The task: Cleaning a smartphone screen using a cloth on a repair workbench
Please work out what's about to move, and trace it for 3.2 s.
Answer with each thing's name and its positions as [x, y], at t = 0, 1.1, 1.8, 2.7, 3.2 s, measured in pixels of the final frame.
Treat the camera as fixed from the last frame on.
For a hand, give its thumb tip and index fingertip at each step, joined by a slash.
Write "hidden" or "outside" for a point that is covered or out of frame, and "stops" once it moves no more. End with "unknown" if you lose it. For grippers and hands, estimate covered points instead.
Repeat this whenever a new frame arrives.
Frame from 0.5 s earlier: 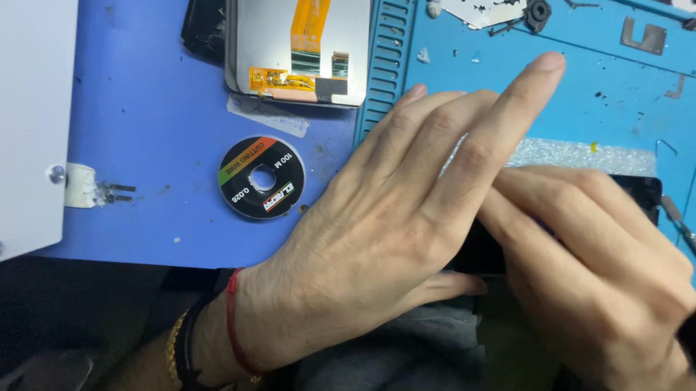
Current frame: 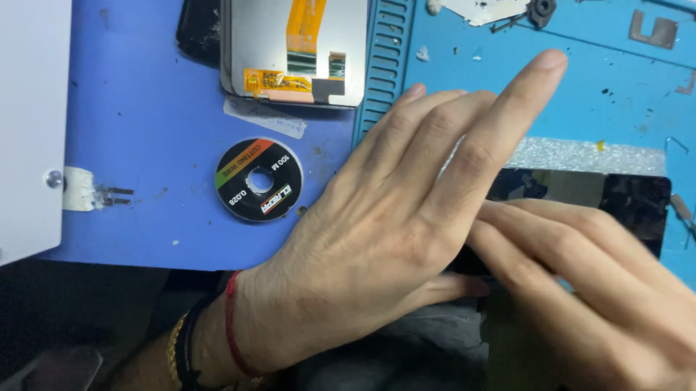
small white cloth: hidden [513, 207] [488, 237] [667, 250] outside
left hand: [510, 266]/[539, 82] [473, 294]/[551, 106] [459, 272]/[528, 124] [455, 263]/[523, 118] [488, 281]/[608, 103]
right hand: [526, 173]/[480, 167] [546, 199]/[491, 186] [537, 269]/[492, 238] [629, 306]/[643, 245] outside

